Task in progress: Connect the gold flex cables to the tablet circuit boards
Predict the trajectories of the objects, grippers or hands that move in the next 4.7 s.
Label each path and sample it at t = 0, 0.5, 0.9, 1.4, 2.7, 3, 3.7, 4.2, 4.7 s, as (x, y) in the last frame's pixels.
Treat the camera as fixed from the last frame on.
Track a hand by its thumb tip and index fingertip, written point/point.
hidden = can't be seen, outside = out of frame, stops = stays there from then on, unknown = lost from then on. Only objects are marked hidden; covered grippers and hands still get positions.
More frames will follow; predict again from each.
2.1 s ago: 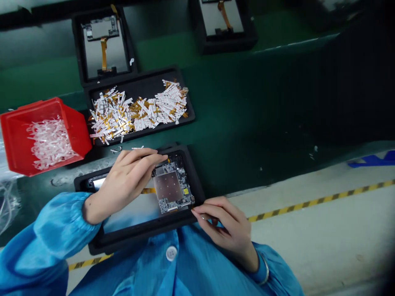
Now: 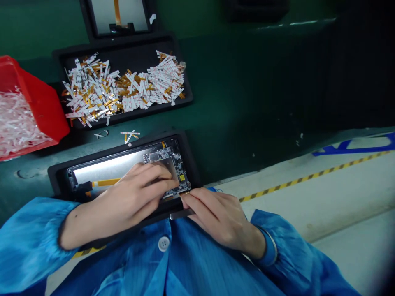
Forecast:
metal tweezers: (181, 214) (179, 213) (179, 214) (179, 215) (275, 101) (245, 94) (208, 167) (186, 211) (182, 209)
left hand: (159, 192)/(181, 188) (161, 191)/(181, 188) (161, 192)/(180, 189) (160, 194)/(178, 197) unknown
right hand: (192, 200)/(184, 198) (188, 202)/(182, 194) (185, 205)/(182, 196) (186, 205)/(184, 203) (267, 85)/(253, 81) (224, 103)/(224, 102) (201, 207)/(191, 201) (191, 200)/(187, 196) (187, 201)/(187, 199)

